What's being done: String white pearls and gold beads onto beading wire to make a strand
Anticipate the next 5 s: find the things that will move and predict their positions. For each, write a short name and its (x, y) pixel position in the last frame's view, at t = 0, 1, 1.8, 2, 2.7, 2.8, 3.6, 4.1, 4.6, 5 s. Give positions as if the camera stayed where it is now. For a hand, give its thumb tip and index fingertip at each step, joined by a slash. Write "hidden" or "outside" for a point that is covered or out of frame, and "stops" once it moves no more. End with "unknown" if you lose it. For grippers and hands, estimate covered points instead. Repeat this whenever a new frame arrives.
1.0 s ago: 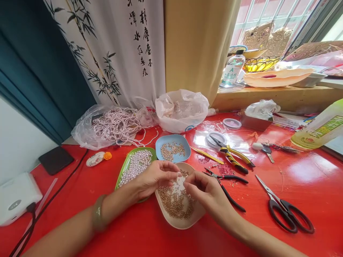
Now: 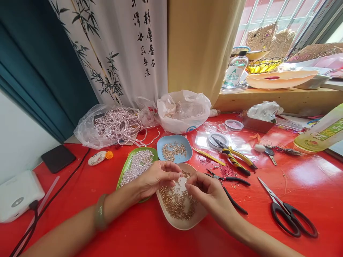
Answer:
left hand: (182, 176)/(180, 173) (182, 171)/(184, 171) (179, 194)/(181, 192) (178, 193)/(180, 195) (185, 201)/(189, 195) (184, 215)/(189, 206) (184, 175)/(182, 174) (185, 179)/(183, 177) (182, 185)/(183, 184) (153, 157)/(155, 158)
right hand: (189, 187)/(190, 192) (185, 182)/(186, 176) (189, 178)/(190, 182) (188, 178)/(190, 185) (190, 176)/(190, 182) (191, 175)/(191, 181) (188, 189)/(188, 194) (187, 185)/(189, 194) (185, 182)/(186, 188) (187, 182)/(186, 187)

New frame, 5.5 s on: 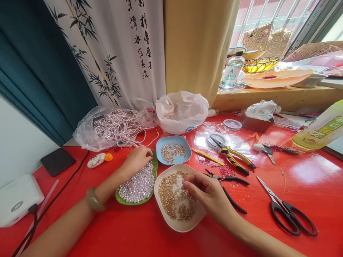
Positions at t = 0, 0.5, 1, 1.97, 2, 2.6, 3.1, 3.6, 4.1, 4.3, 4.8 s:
left hand: (151, 157)/(153, 159) (157, 154)/(158, 154) (181, 174)/(179, 172) (180, 174)/(179, 173) (181, 174)/(179, 173) (181, 176)/(181, 175) (183, 178)/(182, 179) (181, 190)/(184, 186) (181, 204)/(185, 206) (183, 185)/(185, 188) (182, 175)/(182, 173)
right hand: (184, 183)/(184, 188) (184, 183)/(184, 188) (184, 182)/(184, 190) (184, 184)/(187, 193) (184, 184)/(187, 193) (184, 184)/(186, 192) (184, 182)/(181, 181) (184, 181)/(184, 187) (187, 182)/(185, 186) (191, 179)/(188, 182) (186, 184)/(184, 189)

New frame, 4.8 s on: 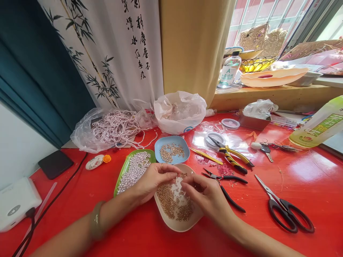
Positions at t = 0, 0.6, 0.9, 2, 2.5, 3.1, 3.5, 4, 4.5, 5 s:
left hand: (180, 175)/(180, 173) (179, 176)/(181, 174) (181, 180)/(183, 175) (178, 175)/(183, 175) (156, 157)/(159, 157) (149, 157)/(151, 158) (175, 167)/(172, 166) (180, 173)/(179, 171) (182, 176)/(180, 174) (182, 179)/(181, 174)
right hand: (184, 184)/(182, 189) (186, 187)/(184, 194) (185, 184)/(183, 192) (184, 181)/(180, 185) (184, 182)/(182, 187) (185, 179)/(183, 184) (186, 177)/(184, 182) (183, 186)/(183, 194) stops

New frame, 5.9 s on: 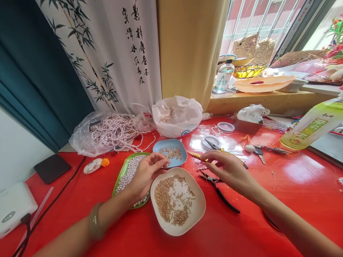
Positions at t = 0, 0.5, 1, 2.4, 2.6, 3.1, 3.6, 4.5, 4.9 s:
beading wire strand with pearls and gold beads: (197, 164) (205, 169) (204, 170) (179, 179) (180, 179) (177, 181) stops
left hand: (167, 161)/(164, 161) (168, 162)/(165, 162) (168, 163)/(166, 163) (175, 199)/(177, 200) (175, 189)/(177, 190) (174, 173)/(175, 172) stops

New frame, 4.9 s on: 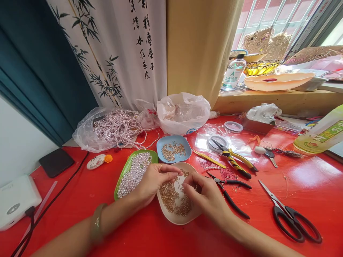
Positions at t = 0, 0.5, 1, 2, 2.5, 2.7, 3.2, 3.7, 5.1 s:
beading wire strand with pearls and gold beads: (183, 182) (183, 178) (209, 169) (209, 169) (210, 170) stops
left hand: (180, 174)/(181, 172) (180, 173)/(181, 167) (151, 153)/(153, 153) (152, 160)/(153, 160) (170, 162)/(169, 160) (180, 175)/(179, 171) (179, 172)/(178, 168) (178, 173)/(179, 170) (148, 158)/(148, 159)
right hand: (188, 187)/(187, 193) (185, 181)/(185, 188) (185, 179)/(185, 187) (185, 181)/(185, 188) (184, 182)/(182, 188) (185, 181)/(183, 189) (186, 183)/(184, 191) (186, 184)/(185, 191) (185, 180)/(184, 187)

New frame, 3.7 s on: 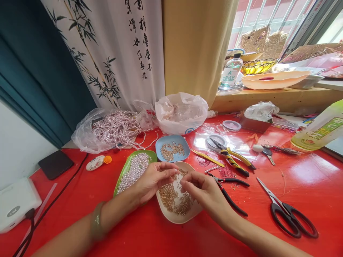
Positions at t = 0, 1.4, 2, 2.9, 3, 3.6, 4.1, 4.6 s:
left hand: (177, 172)/(177, 169) (146, 158)/(147, 159) (145, 153)/(146, 156) (176, 171)/(175, 171) (177, 172)/(176, 171) stops

